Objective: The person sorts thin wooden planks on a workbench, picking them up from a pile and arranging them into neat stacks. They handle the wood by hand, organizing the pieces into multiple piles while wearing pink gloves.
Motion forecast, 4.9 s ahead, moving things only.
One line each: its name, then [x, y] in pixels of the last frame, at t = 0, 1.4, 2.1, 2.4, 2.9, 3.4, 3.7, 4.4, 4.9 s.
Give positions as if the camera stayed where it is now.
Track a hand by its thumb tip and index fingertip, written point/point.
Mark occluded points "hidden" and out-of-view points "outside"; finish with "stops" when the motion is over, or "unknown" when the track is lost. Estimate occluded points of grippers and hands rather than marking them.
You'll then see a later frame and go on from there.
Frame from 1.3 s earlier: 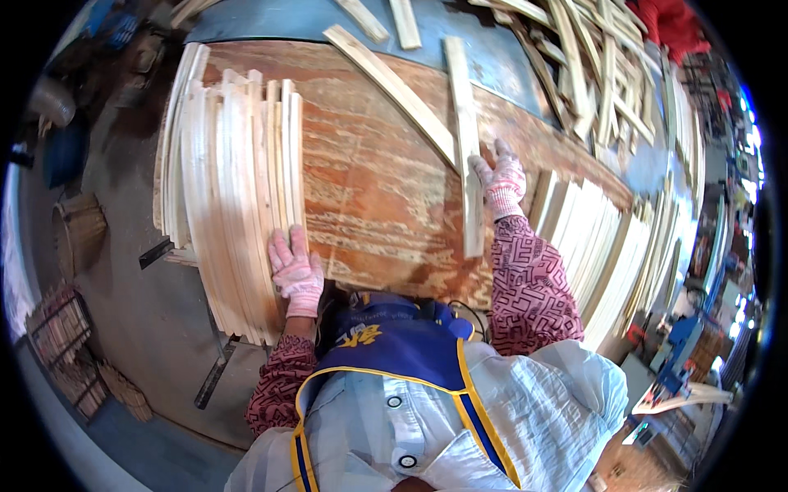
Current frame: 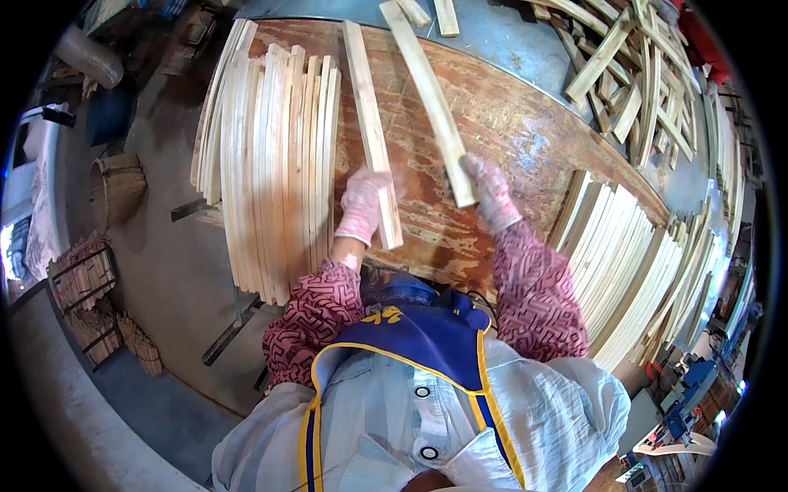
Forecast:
pale wooden plank: [372, 133] [434, 97] [434, 97] [434, 97] [434, 97] hidden hidden hidden hidden
pale wooden plank: [431, 101] [459, 92] [459, 92] [459, 92] hidden hidden hidden hidden hidden
pale wooden plank: hidden [641, 97] [537, 125] [423, 112] [408, 105] [408, 105] [408, 105] [408, 105] hidden
pale wooden plank: hidden [675, 117] [675, 117] [658, 124] [530, 144] [403, 119] [400, 124] [425, 100] [425, 100]
long wooden plank: hidden [694, 89] [694, 89] [694, 89] [694, 89] [664, 101] [713, 186] [690, 257] [690, 257]
pale wooden plank: hidden hidden hidden hidden [661, 64] [661, 64] [661, 64] [612, 81] [489, 98]
pale wooden plank: hidden hidden hidden hidden hidden hidden hidden [662, 46] [602, 43]
left hand: [388, 174]/[388, 160] [481, 123]/[489, 84] [507, 158]/[507, 148] [410, 180]/[395, 161] [496, 189]/[485, 176] [385, 179]/[373, 141] [387, 177]/[377, 141] [498, 127]/[492, 112] [478, 124]/[480, 131]
right hand: [464, 157]/[455, 163] [588, 93]/[610, 85] [597, 133]/[602, 145] [604, 107]/[616, 132] [464, 232]/[450, 233] [641, 163]/[660, 165] [688, 255]/[708, 260] [590, 106]/[587, 91] [575, 59]/[606, 53]

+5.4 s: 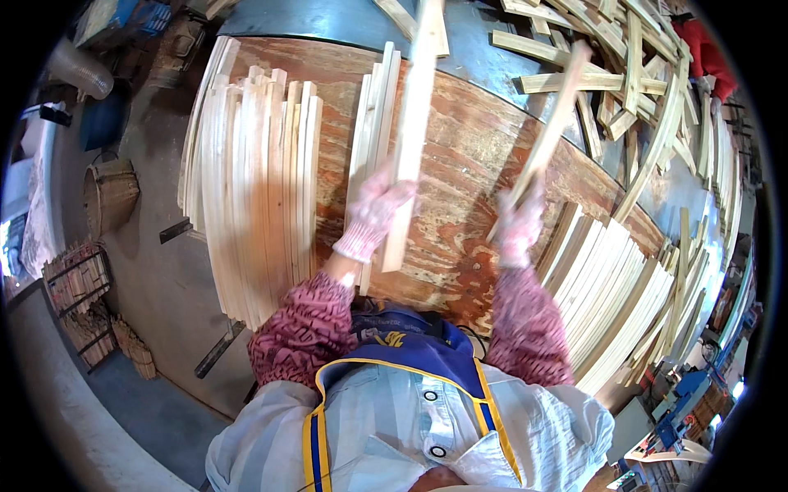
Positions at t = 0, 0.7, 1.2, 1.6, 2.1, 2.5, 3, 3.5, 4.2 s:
pale wooden plank: [412, 129] [375, 155] [375, 155] hidden hidden hidden hidden hidden hidden
pale wooden plank: [545, 138] [469, 199] [399, 147] [399, 147] hidden hidden hidden hidden hidden
pale wooden plank: [589, 82] [589, 82] [589, 82] [537, 108] [491, 154] [427, 147] [396, 163] stops
pale wooden plank: hidden hidden [671, 124] [671, 124] [647, 111] [619, 135] [514, 169] [363, 131] [370, 190]
pale wooden plank: hidden hidden hidden hidden [502, 34] [502, 34] [502, 34] [532, 32] [435, 189]
left hand: [416, 183]/[407, 155] [367, 237]/[347, 203] [380, 250]/[370, 221] [452, 183]/[460, 137] [452, 211]/[457, 207] [406, 228]/[398, 194] [433, 218]/[437, 175] [339, 216]/[331, 203] [368, 209]/[365, 203]
right hand: [503, 187]/[539, 170] [456, 254]/[459, 221] [563, 102]/[561, 108] [469, 163]/[465, 170] [630, 161]/[648, 162] [622, 138]/[599, 125] [503, 185]/[493, 171] [521, 38]/[533, 60] [419, 245]/[428, 235]

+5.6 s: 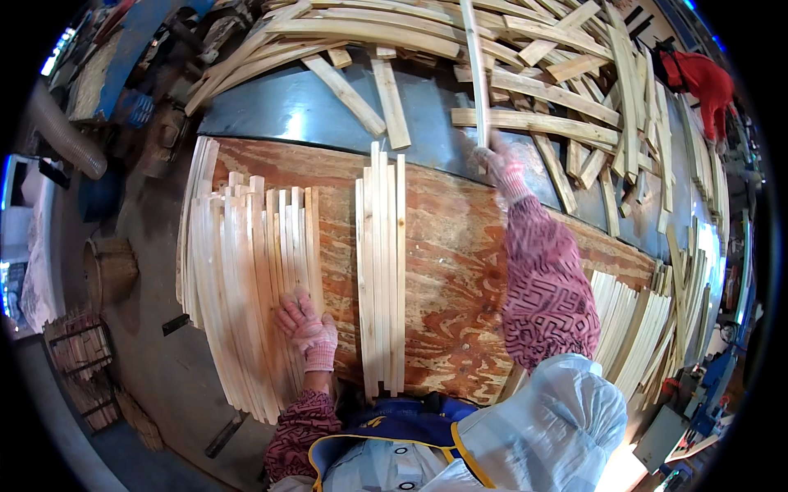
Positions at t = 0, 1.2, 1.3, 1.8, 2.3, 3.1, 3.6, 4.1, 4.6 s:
pale wooden plank: [475, 68] [383, 254] [383, 254] [383, 254] hidden hidden hidden hidden hidden
pale wooden plank: hidden [590, 168] [563, 210] [352, 225] [364, 265] [365, 261] hidden hidden hidden
pale wooden plank: hidden [632, 178] [613, 215] [526, 294] [418, 287] [435, 278] [435, 278] hidden hidden
pale wooden plank: hidden hidden hidden [595, 182] [595, 182] [604, 227] [345, 237] [354, 255] [367, 293]
pale wooden plank: hidden [563, 111] [563, 111] [563, 111] [563, 111] [563, 111] [563, 111] [564, 141] [468, 264]
pale wooden plank: [536, 123] [536, 123] [536, 123] [536, 123] [536, 123] [536, 123] [536, 123] [516, 171] [495, 289]
left hand: [325, 317]/[297, 291] [435, 324]/[423, 290] [478, 307]/[467, 277] [365, 319]/[351, 290] [371, 339]/[353, 315] [416, 295]/[401, 258] [345, 305]/[334, 283] [358, 300]/[349, 276] [437, 302]/[461, 303]
right hand: [472, 150]/[481, 136] [567, 231]/[553, 214] [534, 295]/[523, 270] [508, 321]/[487, 315] [407, 366]/[420, 340] [552, 254]/[543, 247] [523, 191]/[541, 167] [501, 169]/[488, 134] [495, 331]/[489, 312]

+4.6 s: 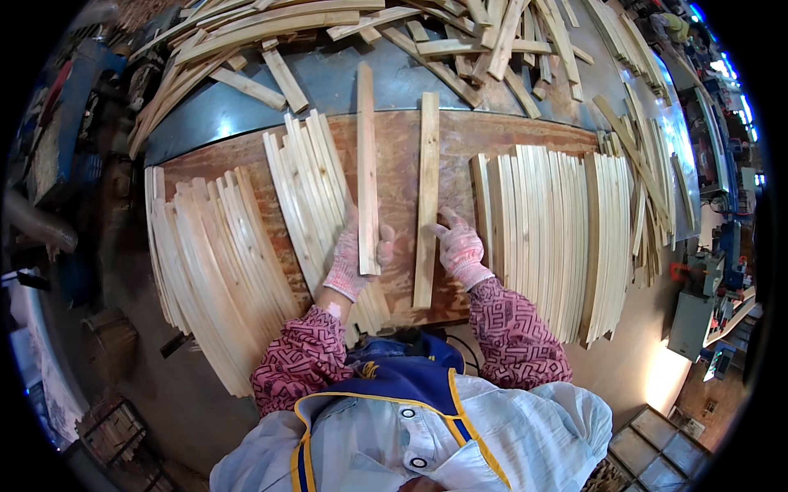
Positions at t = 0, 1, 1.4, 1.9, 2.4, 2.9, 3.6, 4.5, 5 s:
pale wooden plank: [367, 169] [324, 221] hidden hidden hidden hidden hidden hidden hidden
pale wooden plank: [426, 199] [412, 207] [310, 161] [130, 246] [155, 236] [150, 249] stops
pale wooden plank: [248, 87] [248, 87] [248, 87] [248, 87] [237, 89] [243, 127] [262, 181] [150, 336] [241, 342]
pale wooden plank: hidden hidden hidden hidden hidden [227, 59] [236, 55] [402, 172] hidden
left hand: [357, 215]/[385, 212] [344, 295]/[323, 272] [324, 214]/[326, 203] [143, 290]/[137, 288] [156, 272]/[156, 276] [179, 197]/[163, 177] [286, 263]/[254, 247] [211, 371]/[181, 372] [255, 348]/[253, 347]
right hand: [445, 241]/[431, 225] [426, 258]/[419, 250] [348, 258]/[351, 257] [355, 175]/[354, 166] [272, 102]/[272, 91] [303, 148]/[310, 133] [307, 40]/[298, 27] [437, 218]/[461, 202] [483, 211]/[485, 186]

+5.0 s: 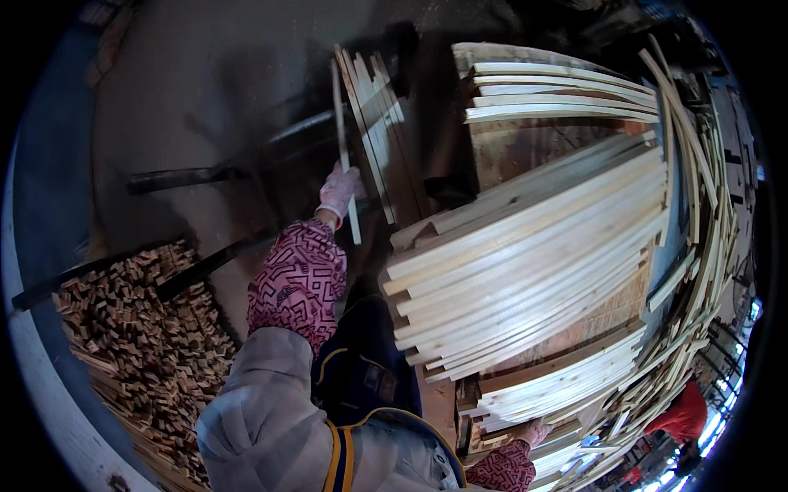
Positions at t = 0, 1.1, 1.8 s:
pale wooden plank: hidden [593, 414] [578, 320]
pale wooden plank: hidden [541, 408] [568, 391]
left hand: [340, 174]/[335, 166] [527, 401]/[534, 383] [545, 344]/[544, 321]
right hand: [533, 411]/[549, 405] [555, 412]/[549, 399] [544, 407]/[532, 399]

